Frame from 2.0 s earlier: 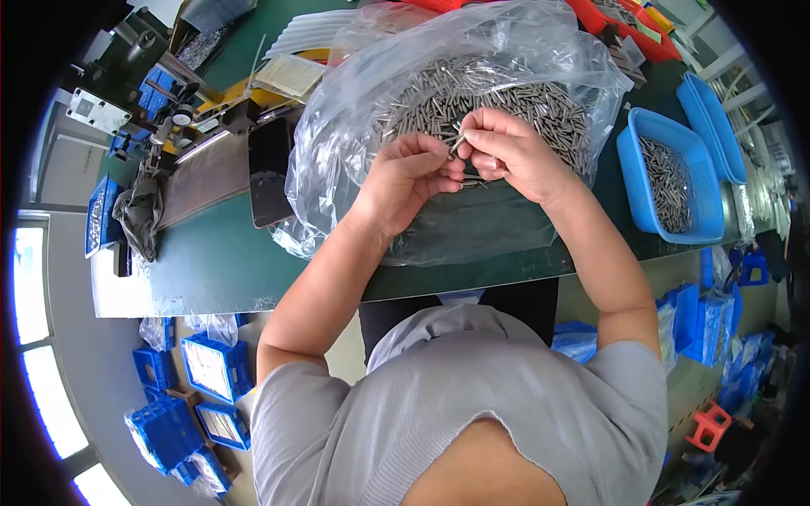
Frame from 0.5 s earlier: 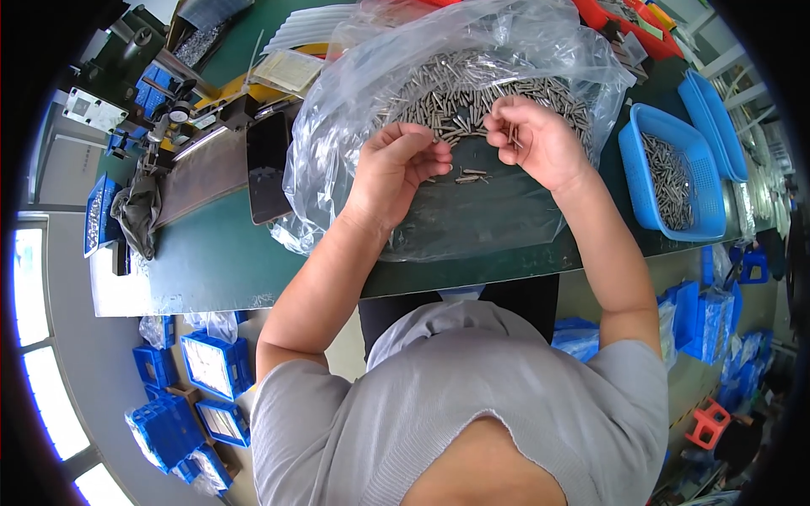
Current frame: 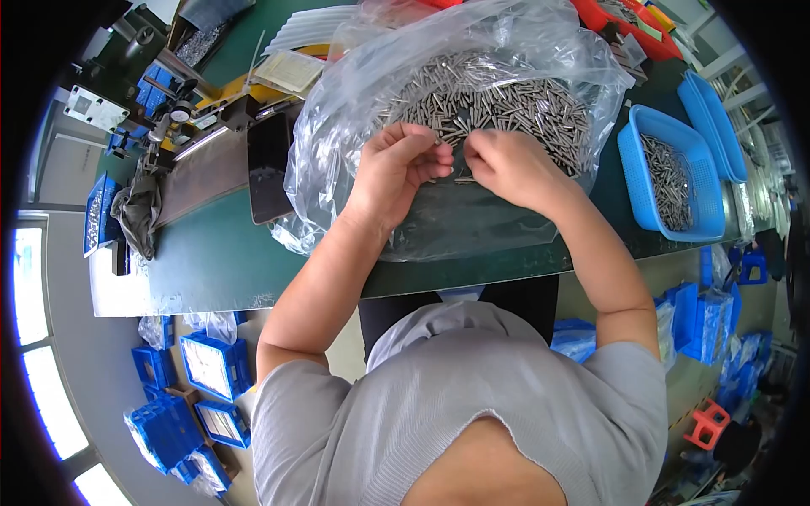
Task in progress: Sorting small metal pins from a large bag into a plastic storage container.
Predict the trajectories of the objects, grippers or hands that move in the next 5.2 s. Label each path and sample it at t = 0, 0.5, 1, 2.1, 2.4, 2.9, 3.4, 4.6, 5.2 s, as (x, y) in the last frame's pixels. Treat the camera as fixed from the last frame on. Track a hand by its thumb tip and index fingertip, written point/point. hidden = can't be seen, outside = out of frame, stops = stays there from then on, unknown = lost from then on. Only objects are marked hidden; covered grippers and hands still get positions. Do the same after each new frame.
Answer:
left hand: (424, 134)/(432, 136) (443, 147)/(449, 148) (439, 142)/(447, 144) (431, 138)/(439, 140) (443, 146)/(448, 149) (444, 148)/(449, 151) (426, 144)/(432, 147) (431, 133)/(437, 135) (422, 128)/(426, 131)
right hand: (475, 160)/(477, 154) (474, 135)/(471, 137) (475, 124)/(471, 129) (481, 142)/(483, 142) (479, 147)/(481, 146) (464, 151)/(466, 152) (663, 119)/(665, 118) (514, 149)/(512, 109) (481, 150)/(476, 136)

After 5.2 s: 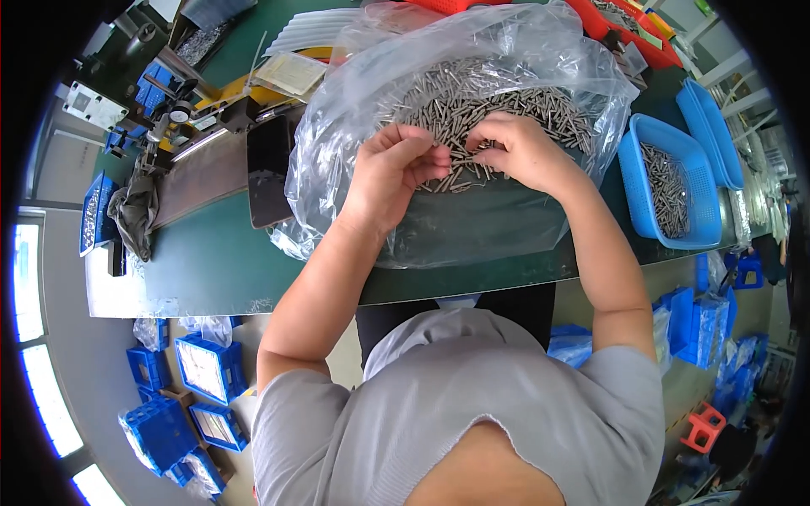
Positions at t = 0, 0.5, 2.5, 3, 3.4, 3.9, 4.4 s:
right hand: (481, 158)/(477, 144) (487, 159)/(483, 150) (460, 168)/(466, 159) (473, 133)/(470, 133) (469, 141)/(465, 139) (471, 129)/(469, 134) (475, 160)/(472, 147)

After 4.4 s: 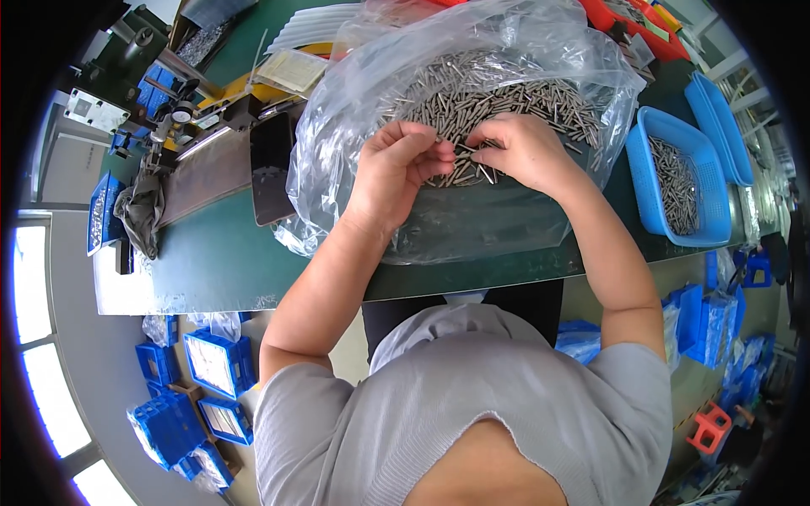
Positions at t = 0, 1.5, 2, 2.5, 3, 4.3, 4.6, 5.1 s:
left hand: (424, 132)/(432, 133) (422, 130)/(427, 132) (423, 130)/(428, 132) (422, 131)/(426, 132) (440, 143)/(446, 145) (427, 133)/(430, 134) (427, 133)/(431, 136) (451, 146)/(456, 146)
right hand: (481, 153)/(478, 141) (495, 106)/(488, 108) (474, 158)/(478, 150) (471, 157)/(477, 148) (470, 139)/(478, 140) (479, 164)/(484, 159) (481, 163)/(484, 157) (481, 169)/(479, 171)

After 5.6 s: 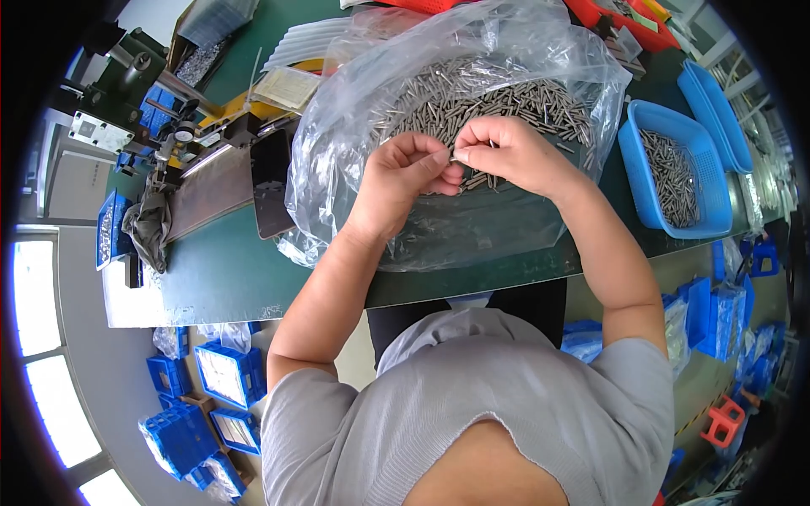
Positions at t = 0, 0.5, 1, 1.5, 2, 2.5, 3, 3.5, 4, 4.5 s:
left hand: (440, 151)/(446, 153) (417, 139)/(423, 143) (415, 138)/(421, 141) (417, 140)/(424, 143) (416, 142)/(422, 143) (422, 144)/(428, 146) (438, 152)/(438, 154) (430, 148)/(437, 150) (433, 148)/(440, 149) (428, 139)/(433, 144)
right hand: (461, 153)/(460, 155) (482, 111)/(475, 114) (464, 167)/(467, 160) (467, 166)/(471, 161) (470, 167)/(467, 158) (467, 159)/(471, 151) (465, 157)/(471, 154) (457, 137)/(461, 143) (451, 148)/(460, 149) (674, 139)/(675, 130)

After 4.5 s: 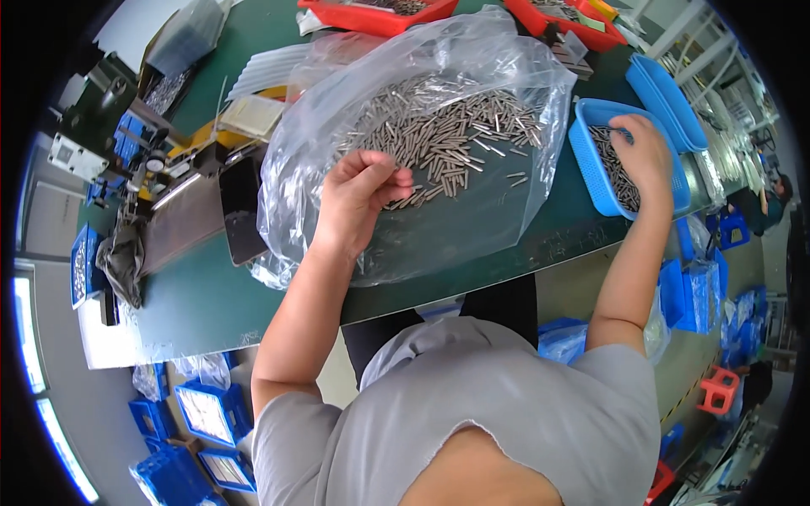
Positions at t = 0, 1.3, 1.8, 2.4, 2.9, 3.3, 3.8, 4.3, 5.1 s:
left hand: (384, 159)/(389, 163) (398, 170)/(402, 172) (394, 168)/(399, 172) (375, 161)/(384, 160) (377, 161)/(383, 161) (377, 162)/(382, 163) (394, 169)/(398, 171) (377, 162)/(382, 163) (383, 165)/(388, 165)
right hand: (619, 127)/(620, 120) (425, 163)/(421, 159) (426, 148)/(422, 154) (430, 181)/(433, 177) (433, 177)/(437, 173) (431, 171)/(432, 164) (417, 161)/(412, 163) (449, 115)/(440, 122) (424, 155)/(422, 155)

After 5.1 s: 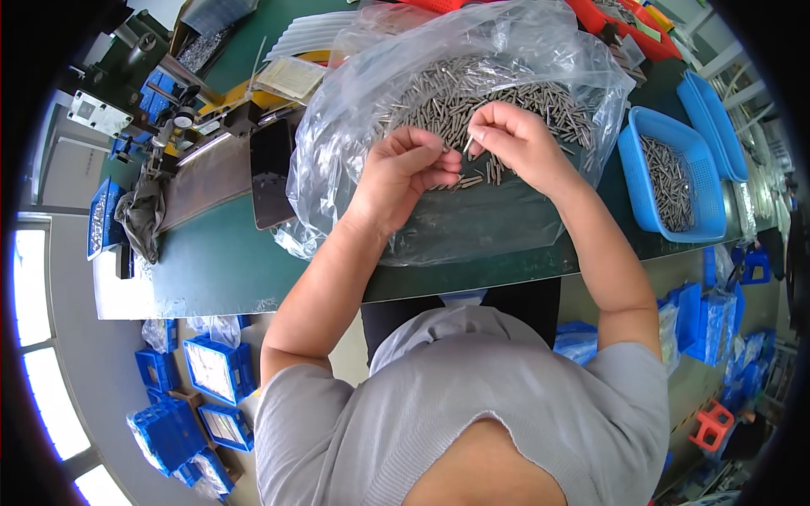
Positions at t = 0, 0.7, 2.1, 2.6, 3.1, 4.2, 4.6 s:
small metal pin: (468, 144) (451, 151) hidden hidden hidden hidden hidden
right hand: (475, 136)/(473, 136) (463, 137)/(461, 141) (474, 132)/(463, 135) (463, 138)/(457, 141) (456, 164)/(457, 160) (468, 143)/(469, 142) (458, 147)/(463, 147)

